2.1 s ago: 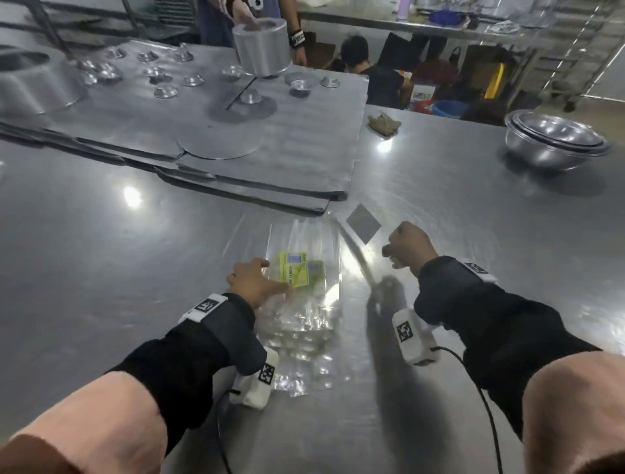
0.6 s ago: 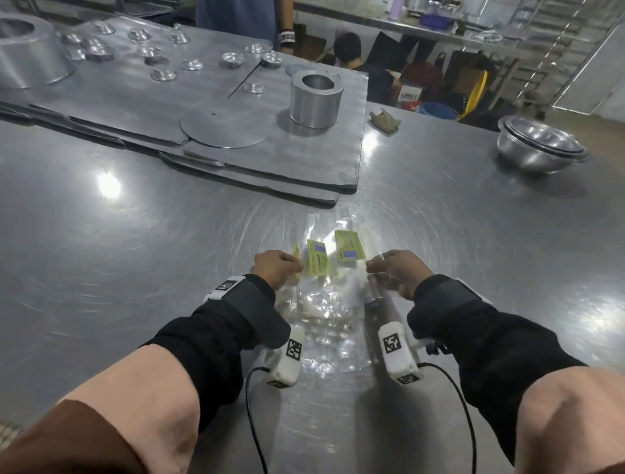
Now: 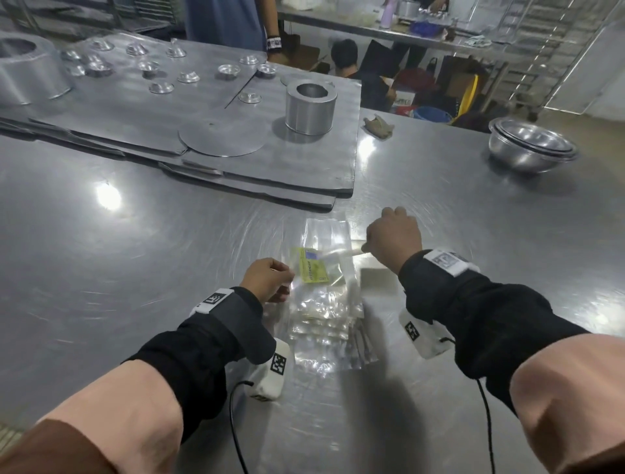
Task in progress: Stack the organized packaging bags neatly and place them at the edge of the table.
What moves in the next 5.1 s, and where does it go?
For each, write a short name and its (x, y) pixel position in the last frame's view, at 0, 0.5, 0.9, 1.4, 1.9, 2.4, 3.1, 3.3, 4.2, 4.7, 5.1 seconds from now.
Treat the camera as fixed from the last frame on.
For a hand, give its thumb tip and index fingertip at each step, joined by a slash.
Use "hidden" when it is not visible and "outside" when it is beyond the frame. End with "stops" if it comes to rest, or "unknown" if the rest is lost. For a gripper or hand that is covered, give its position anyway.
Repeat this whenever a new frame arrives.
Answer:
stack of clear bags with yellow labels: (324, 293) (318, 297) (325, 290) (323, 288) (321, 293) (337, 307) (334, 304) (338, 283) (317, 280) (311, 277) (311, 264)
single clear bag with yellow label: (350, 254) (325, 277) hidden hidden hidden hidden hidden hidden hidden hidden hidden
left hand: (292, 275)/(289, 273) (294, 264)/(294, 270) (293, 261)/(281, 263) (299, 260)/(292, 263) (297, 283)/(285, 286) (310, 309)/(303, 306) (307, 296)/(301, 301) (283, 264)/(284, 297) (274, 280)/(260, 287) (274, 287)/(262, 272) (268, 271)/(259, 241)
right hand: (366, 242)/(375, 240) (314, 222)/(323, 238) (349, 264)/(361, 265) (337, 256)/(345, 262) (325, 278)/(336, 280) (347, 294)/(354, 290) (347, 295)/(349, 292) (351, 278)/(348, 274) (389, 265)/(399, 280) (360, 244)/(372, 258) (352, 261)/(356, 255)

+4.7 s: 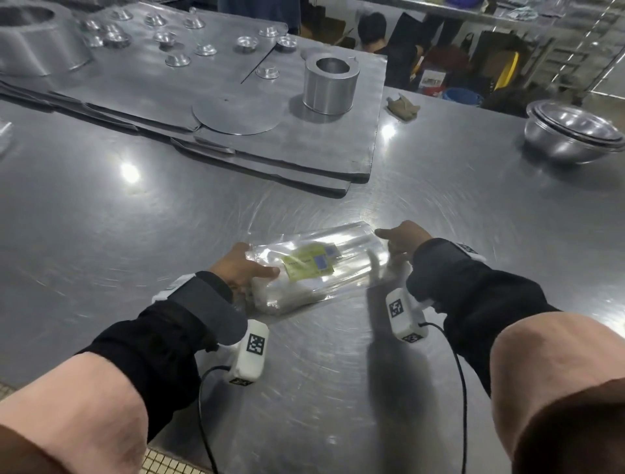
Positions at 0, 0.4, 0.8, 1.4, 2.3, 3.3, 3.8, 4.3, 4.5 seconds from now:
stack of clear bags with yellow labels: (318, 265) (319, 251) (322, 224) (316, 216) (313, 220) (318, 275) (315, 285) stops
single clear bag with yellow label: hidden hidden hidden hidden hidden (315, 234) (311, 191) (314, 268) hidden
left hand: (279, 273)/(269, 256) (274, 257)/(265, 224) (269, 233)/(260, 207) (270, 225)/(259, 204) (265, 231)/(259, 208) (275, 268)/(250, 275) (275, 284)/(262, 292) (227, 231)/(258, 278) (269, 265)/(264, 286)
right hand: (372, 233)/(385, 249) (363, 251)/(367, 244) (373, 233)/(383, 215) (362, 230)/(371, 214) (361, 235)/(367, 214) (369, 259)/(363, 244) (382, 176)/(372, 167) (374, 249)/(367, 257) (358, 253)/(369, 250)

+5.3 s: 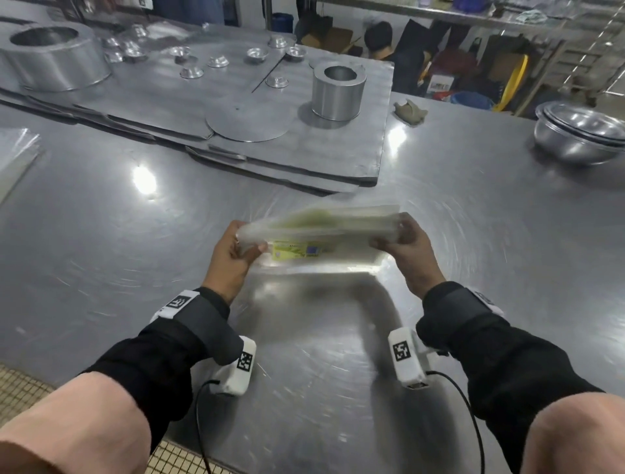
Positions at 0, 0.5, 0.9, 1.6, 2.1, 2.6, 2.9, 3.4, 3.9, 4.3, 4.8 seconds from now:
stack of clear bags with yellow labels: (320, 239) (316, 250) (311, 253) (308, 253) (306, 251) (311, 249) (311, 244) (316, 247) (316, 237) (322, 235) (324, 233)
left hand: (266, 247)/(258, 232) (269, 259)/(256, 229) (272, 250)/(259, 233) (270, 249)/(258, 238) (269, 249)/(263, 235) (265, 248)/(260, 240) (268, 244)/(259, 235) (271, 256)/(262, 229) (261, 233)/(258, 221) (265, 235)/(263, 215) (267, 233)/(268, 216)
right hand: (368, 249)/(379, 225) (357, 260)/(380, 216) (335, 258)/(354, 198) (350, 247)/(349, 219) (339, 261)/(350, 200) (367, 257)/(375, 215) (362, 246)/(370, 231) (361, 252)/(370, 221) (358, 238)/(367, 224) (364, 240)/(375, 212) (366, 234)/(376, 215)

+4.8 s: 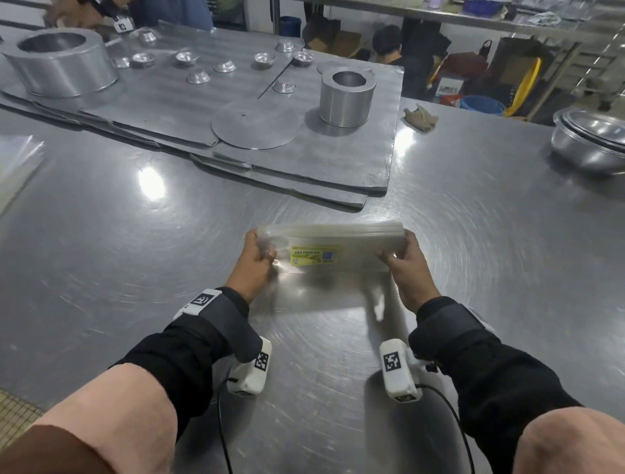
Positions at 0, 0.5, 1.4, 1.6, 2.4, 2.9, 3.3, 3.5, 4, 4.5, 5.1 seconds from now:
stack of clear bags with yellow labels: (332, 248) (332, 247) (334, 242) (334, 241) (488, 357) outside outside outside outside outside outside
left hand: (272, 248)/(274, 230) (272, 242)/(272, 226) (275, 234)/(276, 230) (273, 234)/(277, 237) (409, 320)/(407, 322) outside outside outside outside outside outside
right hand: (376, 250)/(386, 230) (380, 248)/(384, 232) (384, 244)/(388, 234) (386, 245)/(388, 235) (592, 387)/(604, 400) outside outside outside outside outside outside

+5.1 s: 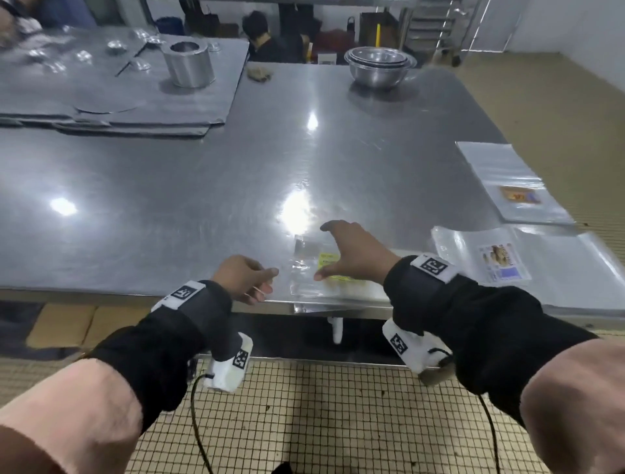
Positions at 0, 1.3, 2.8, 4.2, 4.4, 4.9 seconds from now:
stack of clear bags with yellow labels: (337, 272) (337, 272) (337, 272) (354, 272) stops
left hand: (275, 273)/(269, 285) (291, 313)/(290, 316) (295, 253)/(291, 258) (295, 269)/(291, 254) (302, 271)/(286, 253) (306, 309)/(313, 231)
right hand: (312, 279)/(318, 225) (304, 299)/(287, 241) (407, 242)/(412, 229) (405, 270)/(424, 251) (404, 271)/(428, 244) (394, 311)/(377, 232)

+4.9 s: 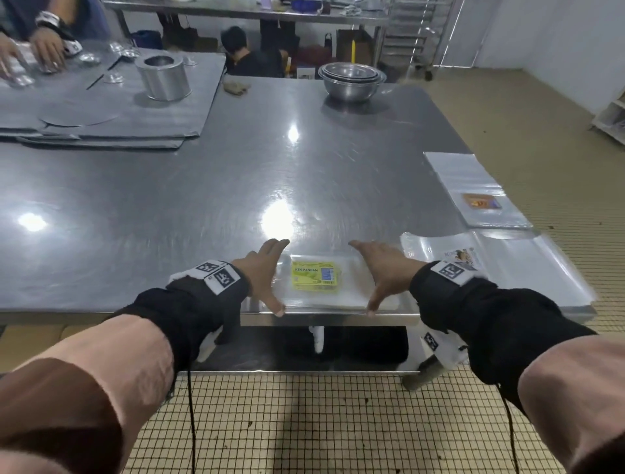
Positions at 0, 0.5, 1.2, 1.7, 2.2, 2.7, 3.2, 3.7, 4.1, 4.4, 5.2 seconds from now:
left hand: (280, 318)/(287, 240) (275, 310)/(287, 252) (278, 310)/(287, 250) (282, 251)/(257, 243) (283, 265)/(273, 262) (282, 271)/(275, 272) (283, 269)/(275, 271) (258, 269)/(244, 247) (155, 305)/(136, 285) (36, 337)/(23, 320) outside
right hand: (366, 317)/(350, 241) (372, 313)/(356, 251) (371, 313)/(354, 247) (379, 263)/(407, 240) (374, 276)/(393, 263) (376, 278)/(396, 263) (378, 279)/(396, 265) (334, 268)/(343, 235) (205, 297)/(215, 257) (107, 312)/(121, 275) outside

